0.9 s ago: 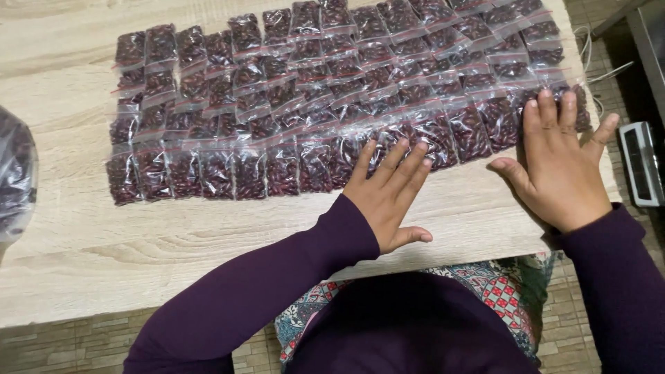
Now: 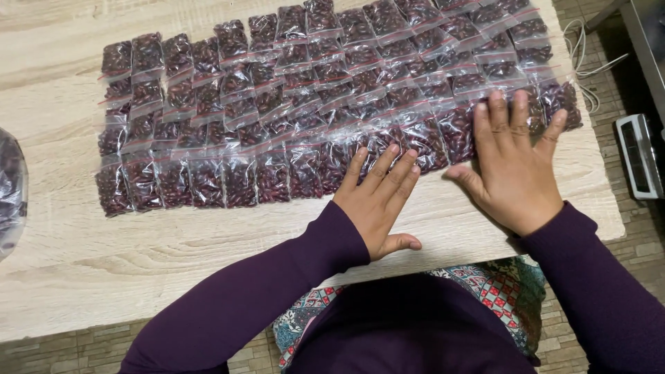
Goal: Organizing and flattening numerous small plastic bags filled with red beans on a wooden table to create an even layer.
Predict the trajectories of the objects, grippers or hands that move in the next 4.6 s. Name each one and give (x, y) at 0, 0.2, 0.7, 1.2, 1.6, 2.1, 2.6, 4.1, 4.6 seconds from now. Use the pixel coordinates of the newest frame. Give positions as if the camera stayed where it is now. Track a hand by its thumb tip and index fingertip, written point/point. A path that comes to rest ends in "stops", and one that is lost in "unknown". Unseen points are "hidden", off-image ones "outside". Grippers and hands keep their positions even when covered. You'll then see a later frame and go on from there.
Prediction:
left hand: (425, 248)/(419, 168) (424, 248)/(419, 168) (414, 229)/(381, 150) (418, 226)/(381, 149) (375, 230)/(326, 160) (359, 218)/(343, 161) (391, 241)/(342, 165) (314, 220)/(245, 178) (274, 215)/(205, 180)
right hand: (446, 172)/(480, 102) (436, 188)/(452, 117) (408, 214)/(412, 142) (394, 206)/(417, 139) (384, 227)/(386, 156) (357, 213)/(346, 155) (353, 218)/(358, 158) (324, 234)/(311, 172) (327, 233)/(315, 171)

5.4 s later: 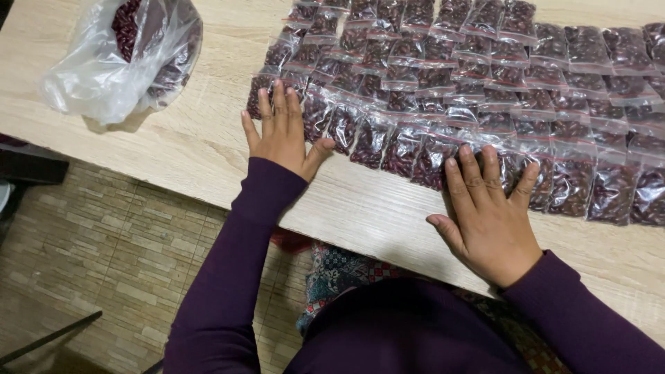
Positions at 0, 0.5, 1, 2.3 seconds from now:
left hand: (334, 143)/(289, 90) (281, 90)/(230, 68) (268, 102)/(241, 67) (332, 133)/(323, 91)

